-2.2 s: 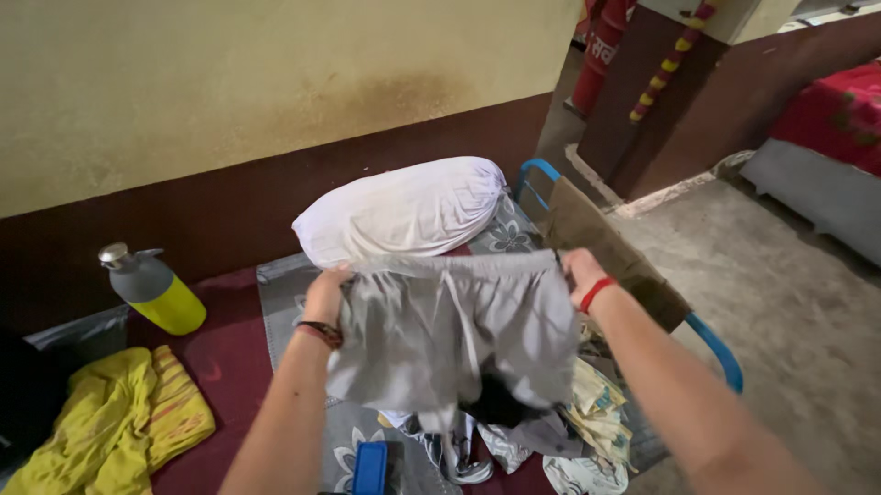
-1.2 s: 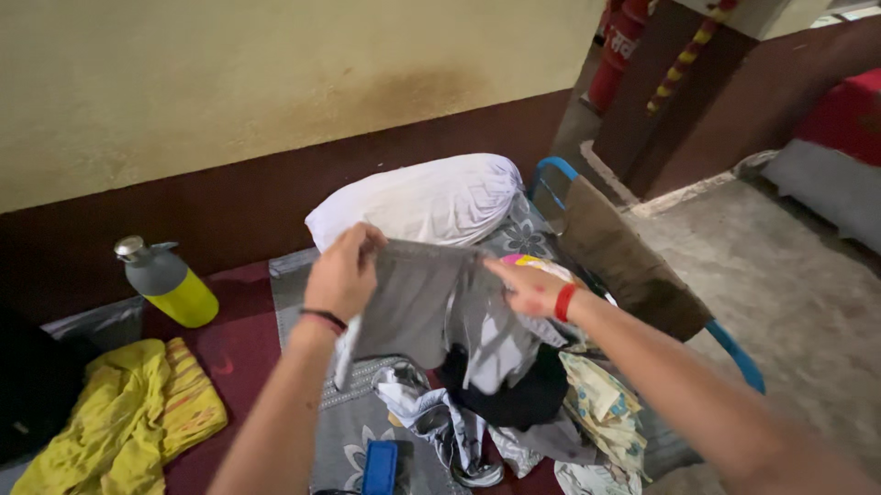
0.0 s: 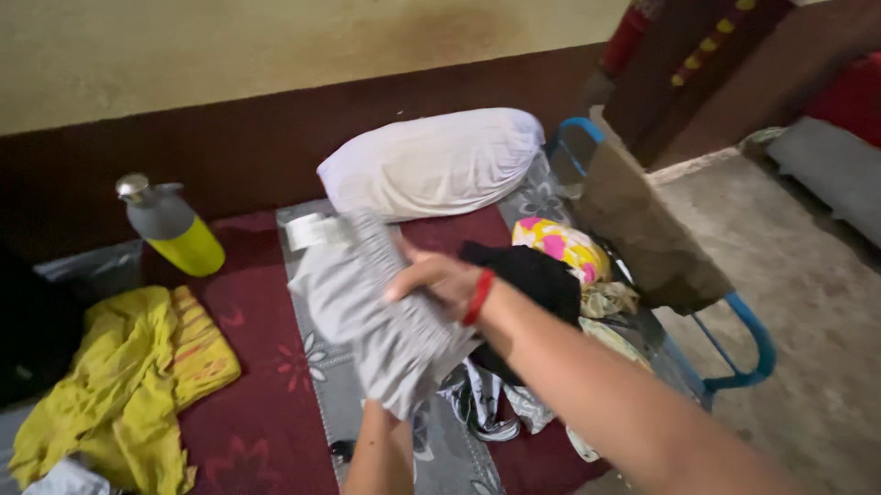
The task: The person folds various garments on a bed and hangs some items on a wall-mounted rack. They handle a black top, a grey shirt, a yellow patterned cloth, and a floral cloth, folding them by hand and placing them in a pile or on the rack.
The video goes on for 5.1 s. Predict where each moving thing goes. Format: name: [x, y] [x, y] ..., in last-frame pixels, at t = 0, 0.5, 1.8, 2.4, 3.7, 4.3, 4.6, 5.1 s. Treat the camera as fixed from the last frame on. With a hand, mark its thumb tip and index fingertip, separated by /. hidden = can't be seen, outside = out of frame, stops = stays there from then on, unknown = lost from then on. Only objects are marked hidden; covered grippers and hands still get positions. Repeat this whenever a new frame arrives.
light grey shorts: [379, 309] [411, 330] [322, 284] [322, 284] hidden hidden hidden hidden
black garment: [534, 286] [534, 286] [506, 295] [491, 281] outside outside outside outside
left hand: [378, 309]/[419, 285] [380, 329]/[404, 322] [480, 335]/[446, 317] [442, 315]/[443, 303] [804, 328]/[809, 292] outside outside outside
right hand: [392, 300]/[355, 236] [434, 278]/[426, 294] [524, 316]/[569, 280] [483, 326]/[475, 325] outside outside outside outside

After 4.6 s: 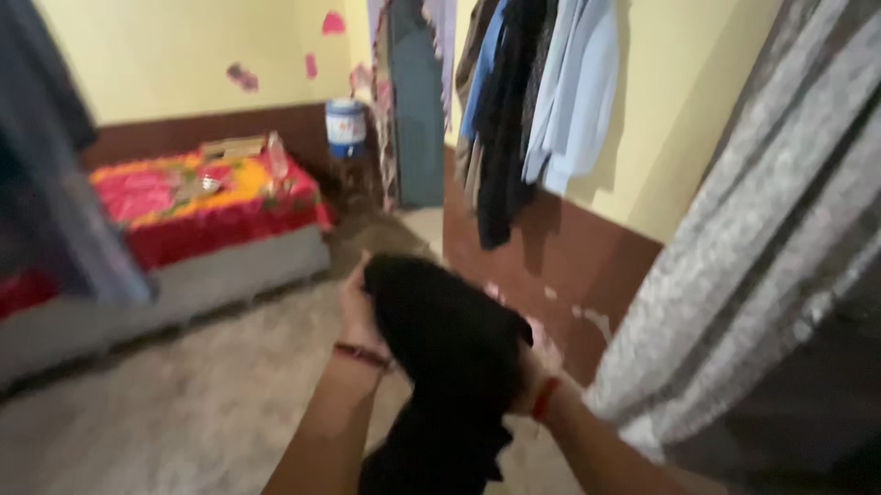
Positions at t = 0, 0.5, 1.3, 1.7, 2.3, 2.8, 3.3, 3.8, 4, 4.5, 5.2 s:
black garment: [447, 364] [442, 272] [451, 194] [460, 202] [488, 140] [504, 93] [498, 32] outside outside outside outside
left hand: [369, 247]/[396, 252] [388, 201]/[389, 195] [387, 181]/[383, 182] [426, 172]/[425, 174] [507, 96]/[512, 107] [521, 63]/[526, 71] [534, 2]/[533, 19] outside outside outside outside
right hand: [510, 325]/[477, 336] [493, 245]/[486, 253] [509, 176]/[515, 176] [524, 188]/[526, 189] [515, 109]/[519, 108] [536, 63]/[533, 76] [550, 19]/[548, 20] outside outside outside outside

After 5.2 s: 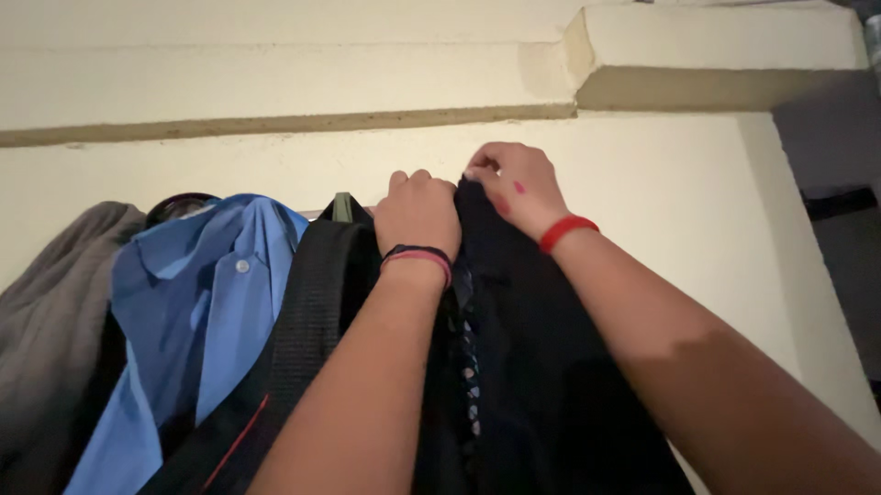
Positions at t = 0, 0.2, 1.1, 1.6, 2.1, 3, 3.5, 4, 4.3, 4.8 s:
black garment: [551, 357] [540, 355] [569, 342] stops
black backpack with red trim: [310, 337] [310, 337] [397, 417] [425, 407] outside [468, 486] outside outside [486, 488] [480, 406]
black and olive green clothes: hidden hidden hidden hidden [369, 218] [413, 222] [373, 300] [311, 424] [367, 273] [365, 244]
purple and brown cloth: hidden hidden hidden hidden hidden hidden [292, 423] [219, 437] hidden hidden
left hand: [441, 195]/[448, 198] [445, 208]/[449, 202] [340, 207]/[327, 232] [310, 176]/[326, 205] [393, 251]/[362, 236] [399, 220]/[416, 196] outside [258, 407]/[301, 351] [343, 218]/[345, 182] [323, 169]/[342, 161]
right hand: [471, 170]/[476, 169] [473, 180]/[472, 178] [389, 208]/[403, 230] [412, 201]/[404, 218] [442, 285]/[457, 286] [436, 316]/[435, 308] [427, 333]/[438, 318] [419, 360]/[433, 353] [420, 251]/[434, 245] [418, 220]/[430, 218]

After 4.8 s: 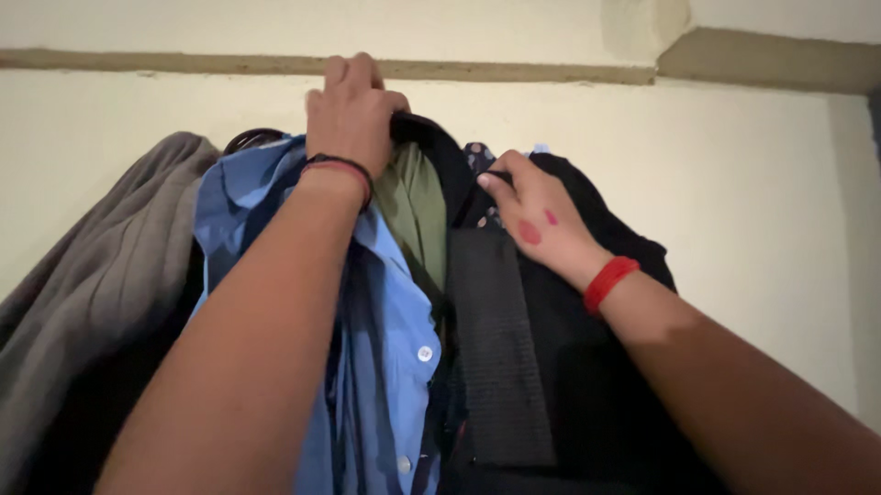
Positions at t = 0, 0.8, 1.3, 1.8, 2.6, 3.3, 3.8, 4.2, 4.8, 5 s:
black backpack with red trim: [523, 371] [492, 444] [462, 361] hidden hidden hidden [552, 415] [522, 348] [352, 404] [352, 404]
black and olive green clothes: [420, 199] [394, 248] [387, 276] [378, 312] outside outside [411, 351] [422, 325] [431, 441] [428, 484]
purple and brown cloth: hidden [396, 156] [411, 176] stops
dark floral shirt and pale green garment: [481, 229] [481, 229] [481, 229] [481, 229] [481, 229] [481, 229] [481, 229] [481, 229] [481, 229] [499, 225]
left hand: [386, 117]/[406, 110] [380, 229]/[402, 231] [379, 188]/[395, 176] [340, 337]/[383, 305] unknown
right hand: [482, 178]/[492, 177] [436, 183]/[440, 184] [431, 154]/[442, 159] [438, 233]/[441, 228] [691, 382]/[706, 431] [449, 171]/[454, 191] [429, 127]/[431, 121] [436, 128]/[433, 126] [490, 271]/[486, 251] [524, 339]/[506, 302]

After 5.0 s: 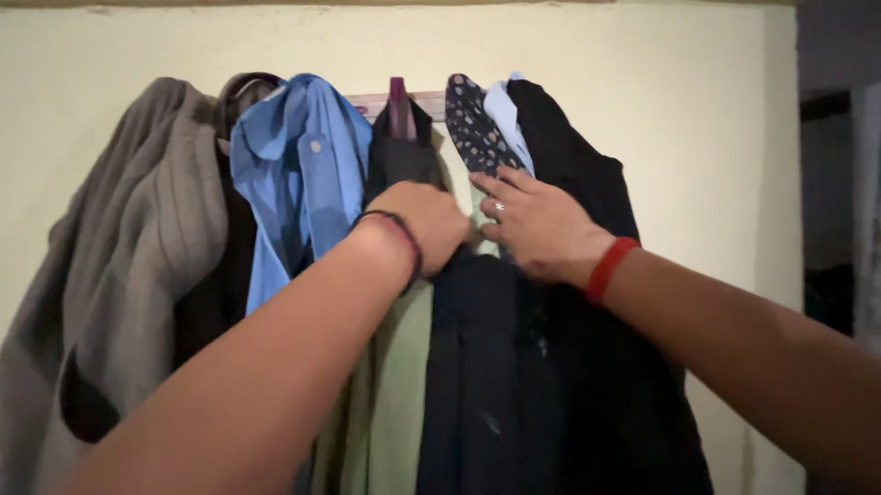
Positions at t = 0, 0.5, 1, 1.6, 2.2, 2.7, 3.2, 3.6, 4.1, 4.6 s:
black and olive green clothes: [440, 371] [446, 440] outside outside outside outside outside outside outside [370, 383]
grey-brown jacket: [117, 261] [117, 261] [117, 261] [117, 261] [117, 261] outside outside outside [93, 433] [226, 357]
brown trousers with belt: [241, 107] [241, 107] [241, 107] [241, 107] [241, 107] [241, 107] outside outside [330, 423] [157, 151]
blue shirt: [296, 186] [296, 186] [296, 186] [296, 186] [344, 362] [388, 419] [437, 422] [516, 404] [444, 308] [300, 129]
dark floral shirt and pale green garment: [482, 158] [541, 253] [560, 307] [424, 186] stops
left hand: [442, 236]/[450, 240] [426, 285]/[423, 288] [411, 344]/[432, 293] [439, 425]/[439, 382] outside/[243, 478] outside outside outside outside [215, 159]/[219, 152]
right hand: [505, 253]/[487, 223] [589, 256]/[547, 260] [608, 356]/[603, 345] [526, 486]/[488, 408] outside outside outside outside outside [320, 184]/[296, 167]

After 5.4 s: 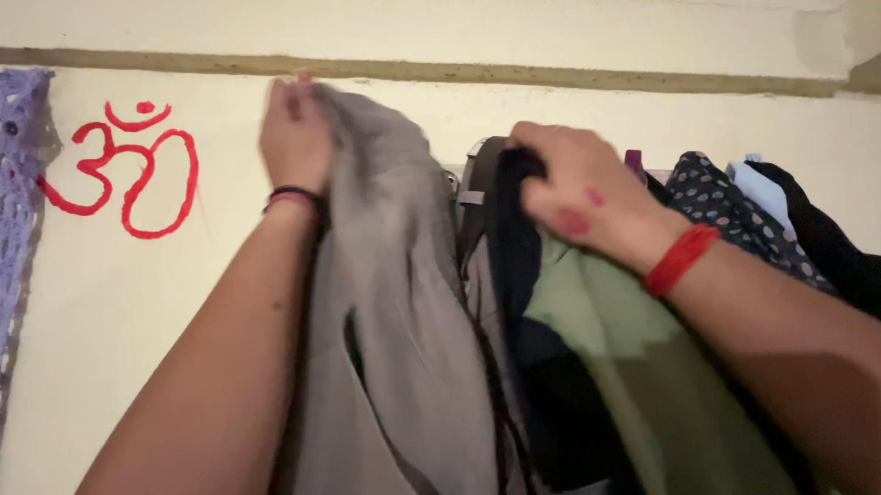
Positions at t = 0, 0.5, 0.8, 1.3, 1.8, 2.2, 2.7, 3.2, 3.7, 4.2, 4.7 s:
black and olive green clothes: [606, 351] [518, 382] [509, 392] [561, 409] [364, 442] outside outside outside outside outside outside
grey-brown jacket: [385, 302] [209, 370] [221, 393] [212, 408] [213, 415] [175, 419] [261, 441] [433, 336] [368, 294] stops
purple plaid shirt: hidden [311, 380] [338, 389] [336, 396] [294, 290] [407, 350] [582, 441] [594, 450] [578, 453] [590, 440] outside
olive green shirt: outside outside [417, 304] [453, 318] hidden hidden hidden hidden hidden hidden hidden
brown trousers with belt: [479, 227] [479, 227] [479, 227] [479, 227] [479, 227] [479, 227] [479, 227] [479, 227] [479, 227] [602, 122] [598, 329]
left hand: [302, 86]/[308, 104] [175, 179]/[210, 180] [158, 203]/[204, 203] [148, 213]/[200, 212] [155, 211]/[196, 209] [230, 243]/[240, 218] [378, 298]/[346, 262] [473, 144]/[438, 132] [482, 142]/[452, 121] [665, 159]/[580, 128] [517, 189]/[519, 190]
right hand: [541, 185]/[525, 160] [440, 195]/[462, 204] [470, 193]/[471, 160] [559, 103]/[557, 97] [294, 264]/[303, 252] [326, 340]/[334, 319] [669, 320]/[649, 311] [673, 334]/[651, 334] [655, 274]/[625, 274] [651, 290]/[669, 244] [677, 325]/[644, 299]

